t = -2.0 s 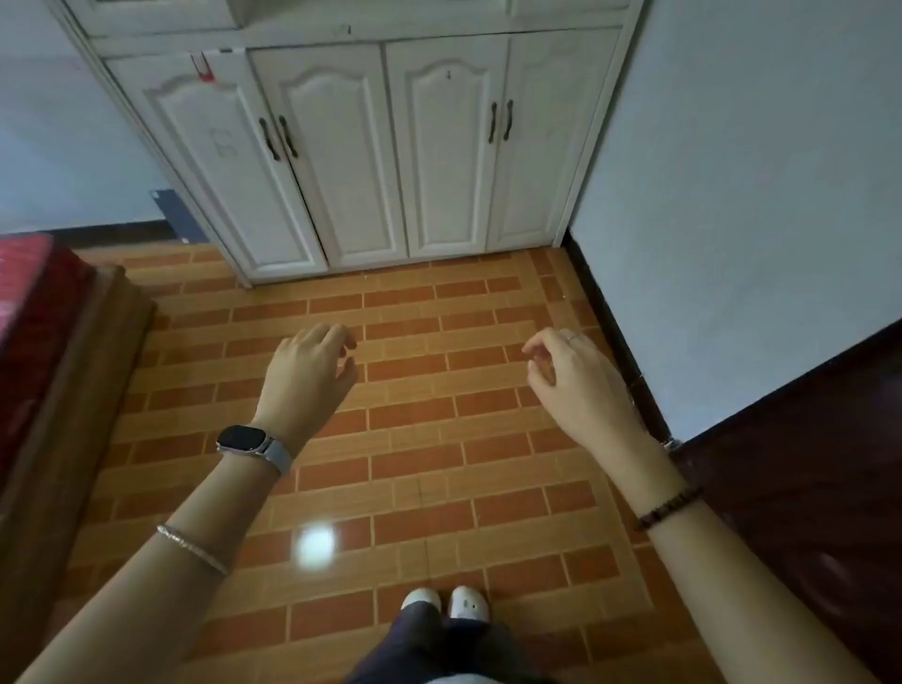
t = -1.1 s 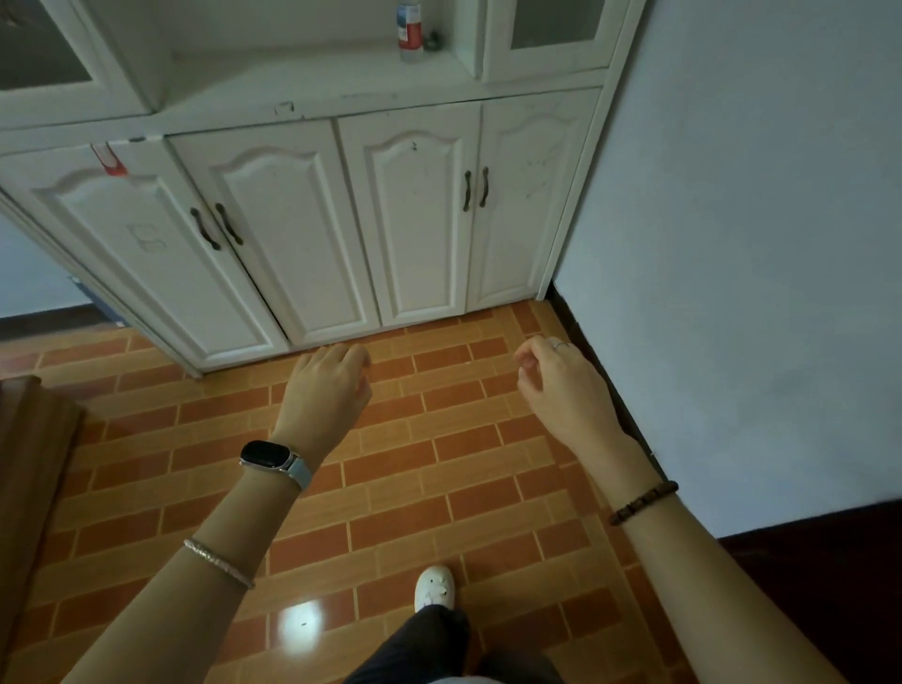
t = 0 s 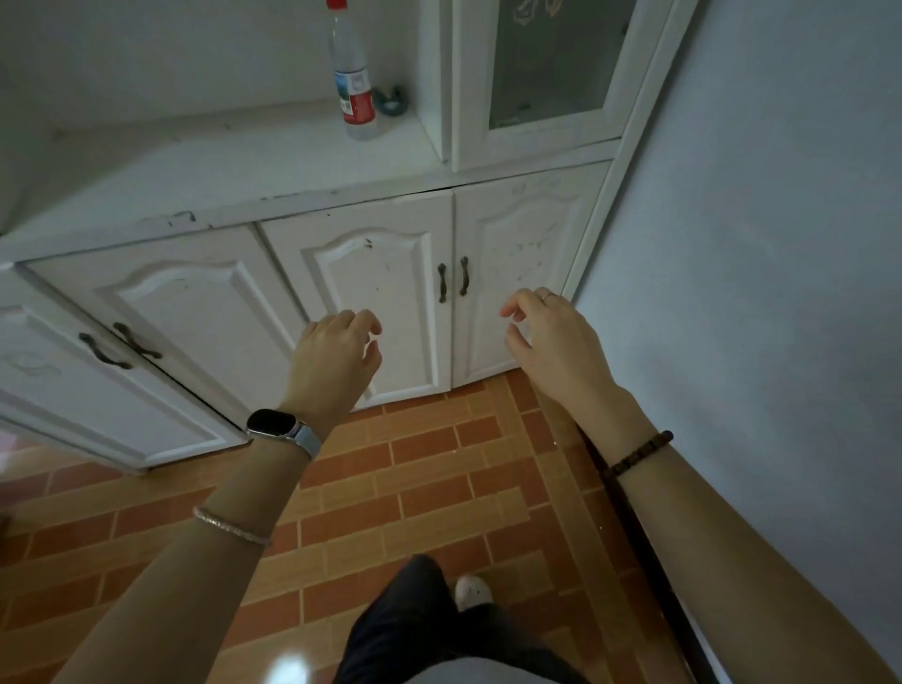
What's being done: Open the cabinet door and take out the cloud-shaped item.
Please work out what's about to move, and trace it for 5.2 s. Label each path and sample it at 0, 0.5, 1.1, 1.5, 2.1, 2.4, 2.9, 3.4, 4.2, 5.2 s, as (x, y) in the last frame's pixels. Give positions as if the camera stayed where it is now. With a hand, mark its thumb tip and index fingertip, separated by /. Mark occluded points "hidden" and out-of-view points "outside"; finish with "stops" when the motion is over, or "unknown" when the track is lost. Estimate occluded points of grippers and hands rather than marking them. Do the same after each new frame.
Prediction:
white-framed glass cabinet door: (557, 63) (557, 63) (557, 63) (557, 63) (557, 63) outside outside outside outside outside
left hand: (368, 340)/(372, 332) (390, 195)/(396, 191) (423, 85)/(426, 82) outside outside outside outside outside outside outside
right hand: (515, 322)/(508, 310) (510, 196)/(505, 185) (518, 80)/(515, 70) outside outside outside outside outside outside outside

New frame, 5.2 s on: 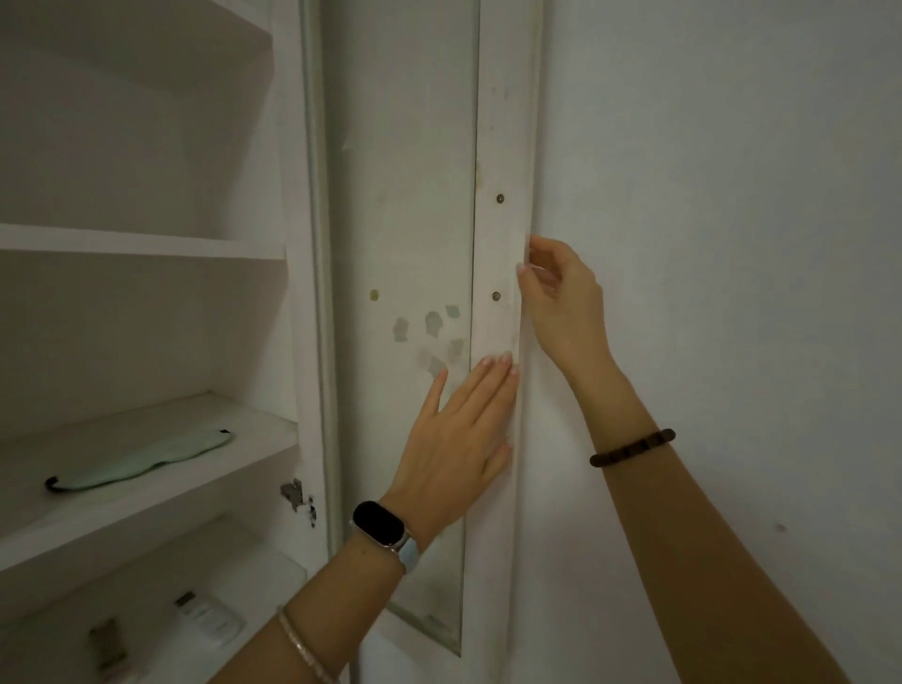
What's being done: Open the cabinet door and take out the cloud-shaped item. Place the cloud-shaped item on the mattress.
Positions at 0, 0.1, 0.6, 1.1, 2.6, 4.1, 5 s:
white-framed glass cabinet door: (419, 296) (419, 295) (398, 354) (398, 354) (398, 354) hidden hidden
pale green cloud-shaped eye mask: (141, 463) (141, 463) (141, 463) (141, 463) (168, 437) hidden hidden
left hand: (505, 434)/(510, 370) (487, 438)/(498, 377) (219, 585)/(226, 550) (42, 558)/(55, 529) (65, 486)/(84, 432) unknown
right hand: (524, 265)/(527, 241) (519, 276)/(529, 240) (351, 473)/(343, 444) (229, 475)/(223, 454) (187, 435)/(180, 418) unknown

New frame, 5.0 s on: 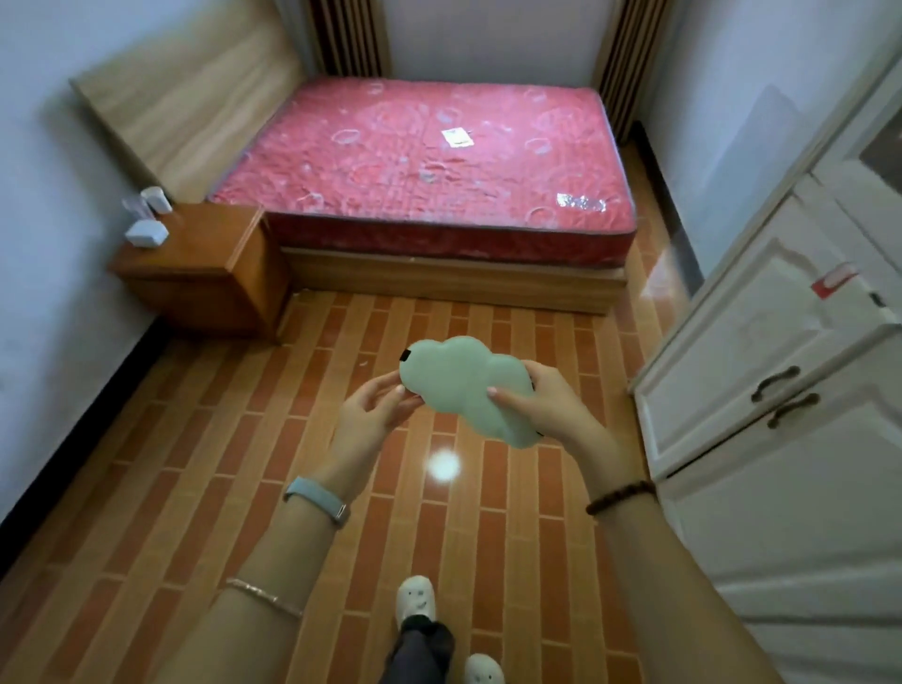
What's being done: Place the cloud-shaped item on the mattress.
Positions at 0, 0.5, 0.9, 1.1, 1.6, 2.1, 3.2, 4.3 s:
pale green cloud-shaped eye mask: (468, 386) (345, 274) (312, 215) (311, 185) (301, 127) (264, 94) (233, 71) (235, 146)
left hand: (405, 387)/(409, 376) (285, 279)/(291, 270) (261, 219)/(265, 210) (264, 189)/(266, 182) (259, 127)/(260, 123) (227, 94)/(228, 91) (206, 70)/(207, 69) (221, 149)/(220, 153)
right hand: (487, 389)/(496, 368) (354, 267)/(364, 259) (320, 206)/(329, 203) (317, 176)/(326, 176) (307, 115)/(313, 118) (270, 83)/(273, 85) (237, 59)/(237, 62) (246, 134)/(247, 131)

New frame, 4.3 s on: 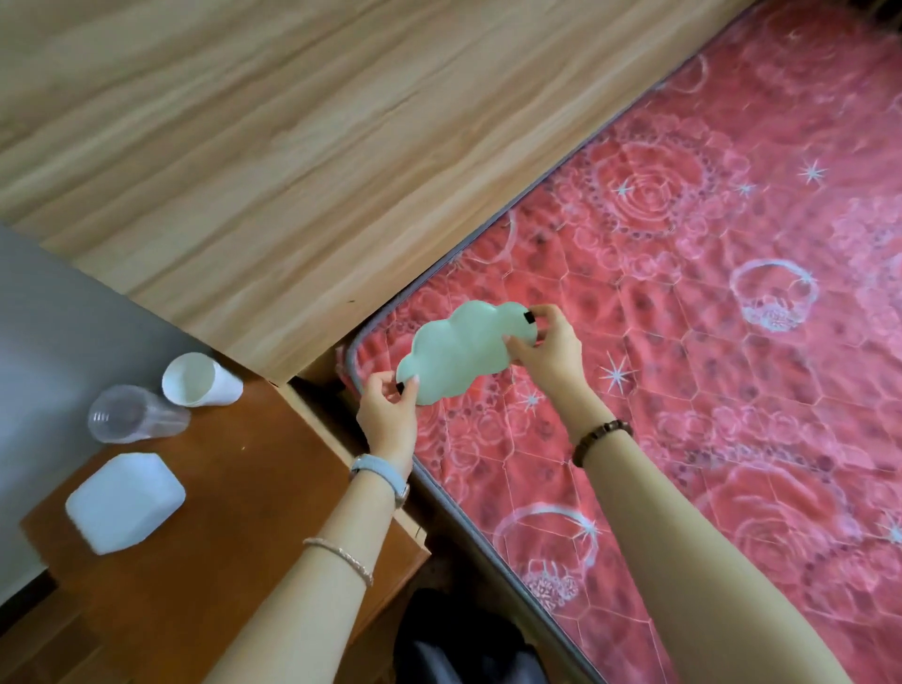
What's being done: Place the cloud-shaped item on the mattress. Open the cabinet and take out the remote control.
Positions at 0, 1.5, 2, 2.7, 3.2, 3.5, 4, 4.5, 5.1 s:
pale green cloud-shaped eye mask: (464, 348) (454, 327) (453, 327) (453, 327) (453, 327) (453, 327) (453, 327) hidden hidden
left hand: (411, 374)/(406, 377) (442, 370)/(414, 345) (407, 377)/(409, 359) outside/(306, 637) outside outside unknown
right hand: (514, 340)/(525, 318) (477, 345)/(495, 313) (564, 342)/(547, 322) outside/(721, 641) outside unknown

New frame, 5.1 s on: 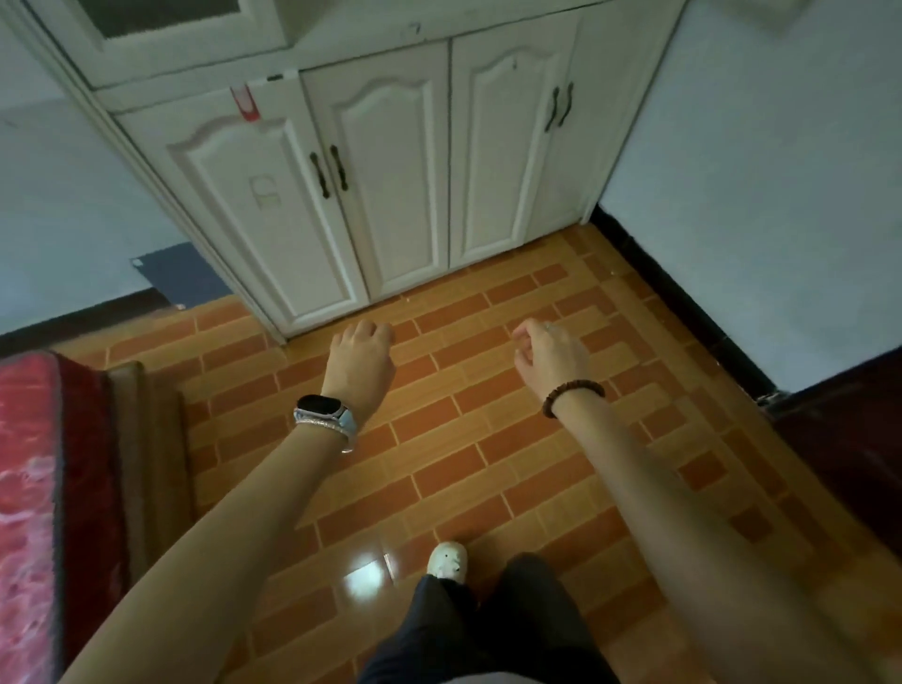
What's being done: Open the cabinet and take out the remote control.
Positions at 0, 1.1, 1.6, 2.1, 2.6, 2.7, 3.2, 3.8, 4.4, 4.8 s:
left hand: (375, 354)/(385, 338) (616, 153)/(619, 145) (613, 101)/(617, 94) (627, 45)/(631, 39) outside outside outside outside outside outside
right hand: (519, 347)/(517, 335) (728, 155)/(720, 149) (704, 92)/(698, 88) (711, 36)/(707, 33) outside outside outside outside outside outside

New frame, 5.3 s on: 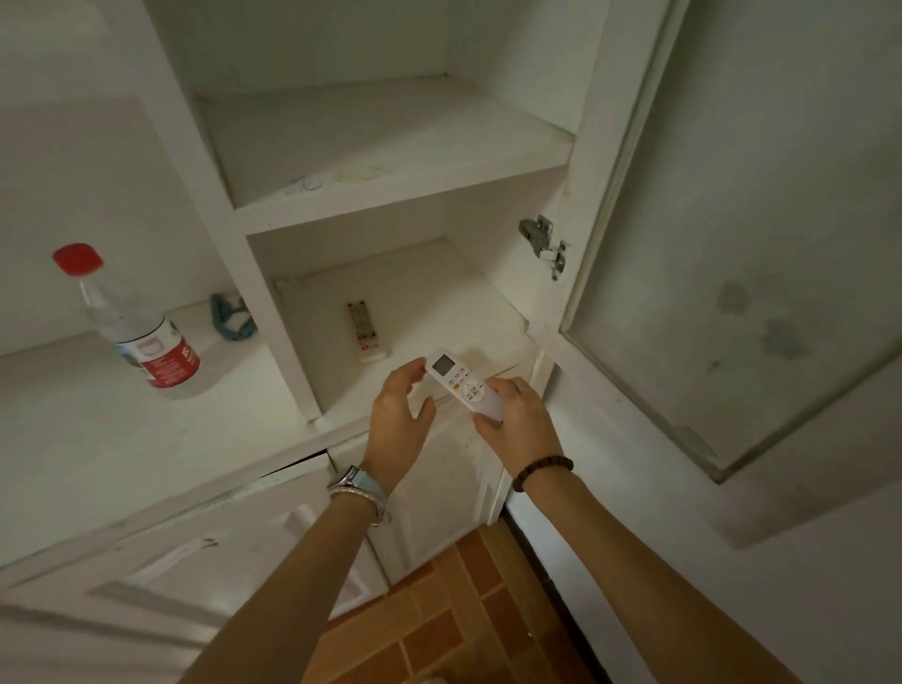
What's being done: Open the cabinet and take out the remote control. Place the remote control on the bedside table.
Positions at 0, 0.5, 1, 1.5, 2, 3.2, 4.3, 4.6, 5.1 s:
white remote control: (465, 385) (390, 545) outside hidden hidden hidden hidden hidden hidden
left hand: (426, 399)/(421, 360) (350, 604)/(322, 561) outside unknown
right hand: (478, 411)/(487, 379) (420, 581)/(413, 532) outside unknown

